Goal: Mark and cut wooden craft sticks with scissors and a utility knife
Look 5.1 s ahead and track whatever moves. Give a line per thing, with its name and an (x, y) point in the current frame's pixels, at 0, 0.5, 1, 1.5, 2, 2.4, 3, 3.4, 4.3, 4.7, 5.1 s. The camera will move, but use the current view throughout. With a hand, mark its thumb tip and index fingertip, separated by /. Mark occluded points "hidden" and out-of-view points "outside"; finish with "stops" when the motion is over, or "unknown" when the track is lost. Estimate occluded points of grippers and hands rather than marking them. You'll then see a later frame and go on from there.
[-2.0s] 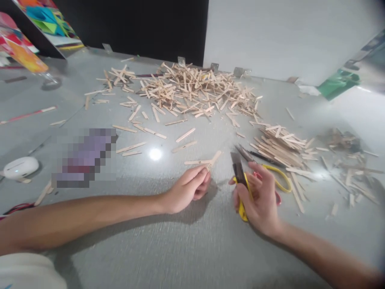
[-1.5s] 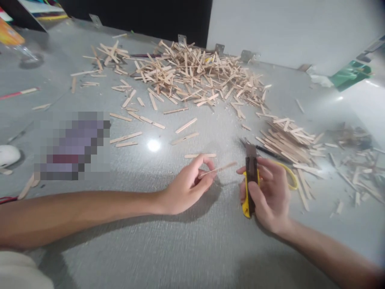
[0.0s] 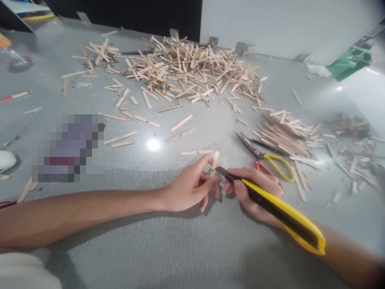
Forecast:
yellow utility knife: (272, 208) (271, 206) (271, 208) (267, 209) (267, 212) (259, 214) (272, 205) (282, 190) (279, 190) (275, 174) (285, 178)
left hand: (223, 176)/(213, 176) (223, 176)/(216, 177) (221, 177)/(218, 177) (218, 181)/(218, 178) (219, 181)/(217, 178) (220, 176)/(219, 172) (221, 174)/(218, 173) (223, 177)/(219, 174) (223, 178)/(221, 174) (224, 180)/(224, 175) (220, 173)/(224, 169)
right hand: (232, 182)/(227, 177) (231, 182)/(225, 177) (231, 182)/(224, 178) (229, 180)/(223, 177) (228, 181)/(223, 180) (227, 187)/(222, 184) (232, 177)/(228, 176) (237, 169)/(232, 173) (238, 169)/(231, 172) (240, 161)/(232, 170) (252, 157)/(241, 161)

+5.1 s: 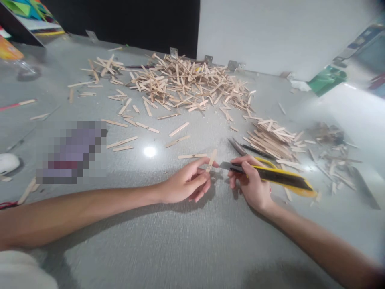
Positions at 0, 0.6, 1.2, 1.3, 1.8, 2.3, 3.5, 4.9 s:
yellow utility knife: (266, 175) (230, 205) stops
red and yellow scissors: (251, 158) (249, 160) (261, 163) (275, 167) (242, 211) (253, 230) (256, 232) (262, 233)
wooden craft stick: (210, 164) (219, 158) (222, 178) (210, 178) (195, 165) (199, 172) (207, 168) (208, 154)
left hand: (213, 174)/(218, 171) (211, 162)/(214, 175) (221, 140)/(207, 169) (215, 140)/(202, 170) (200, 133)/(189, 159) (204, 142)/(194, 171) (220, 156)/(212, 167) (212, 164)/(213, 183)
right hand: (241, 159)/(233, 164) (259, 171)/(249, 166) (249, 173)/(251, 177) (249, 184)/(245, 175) (254, 254)/(241, 218) (261, 250)/(250, 240) (248, 243)/(265, 254) (276, 249)/(262, 261)

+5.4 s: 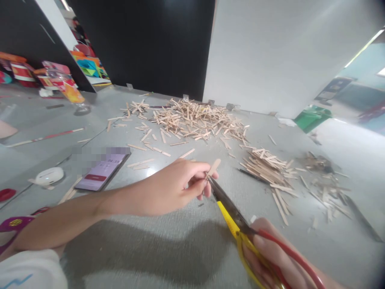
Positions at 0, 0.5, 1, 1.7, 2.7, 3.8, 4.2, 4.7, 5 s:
left hand: (210, 182)/(211, 194) (209, 182)/(208, 197) (209, 185)/(205, 198) (209, 192)/(221, 193) (202, 185)/(210, 192) (210, 166)/(204, 181) (212, 165)/(206, 183) (214, 170)/(200, 185) (213, 174)/(207, 188)
right hand: (248, 234)/(255, 266) (246, 236)/(262, 273) (238, 233)/(264, 279) (253, 225)/(271, 280) (239, 227)/(271, 270) (251, 238)/(252, 254) (250, 238)/(252, 257) (252, 241)/(255, 269) (253, 238)/(253, 265)

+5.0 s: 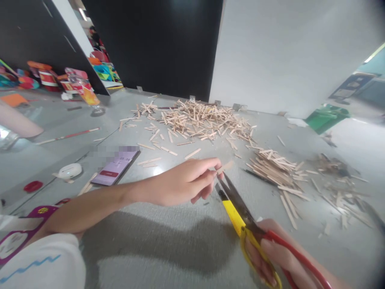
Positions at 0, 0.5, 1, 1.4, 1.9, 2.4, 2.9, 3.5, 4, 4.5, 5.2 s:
red and yellow scissors: (256, 233) (257, 232) (259, 230) (259, 231) (260, 228) (261, 229) (256, 228) (258, 227) (259, 227) (258, 226) (250, 227)
left hand: (219, 172)/(212, 186) (220, 177)/(219, 178) (220, 183)/(218, 181) (220, 180)/(216, 180) (220, 181)/(218, 179) (219, 179)/(215, 177) (218, 181)/(217, 180) (218, 182)/(218, 182) (212, 182)/(219, 181) (203, 178)/(225, 181) (181, 190)/(214, 177)
right hand: (257, 237)/(258, 264) (255, 232)/(269, 279) (250, 225)/(276, 277) (251, 225)/(276, 278) (253, 224)/(276, 277) (262, 227)/(265, 270) (249, 223)/(272, 273) (248, 224)/(272, 267) (251, 222)/(272, 266) (252, 220)/(284, 269) (233, 232)/(266, 256)

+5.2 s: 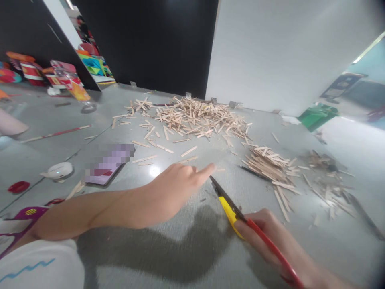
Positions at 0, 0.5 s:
wooden craft stick: (215, 171) (203, 149)
left hand: (178, 187)/(211, 174) (201, 157)/(204, 155)
right hand: (229, 226)/(260, 248) (248, 226)/(259, 260)

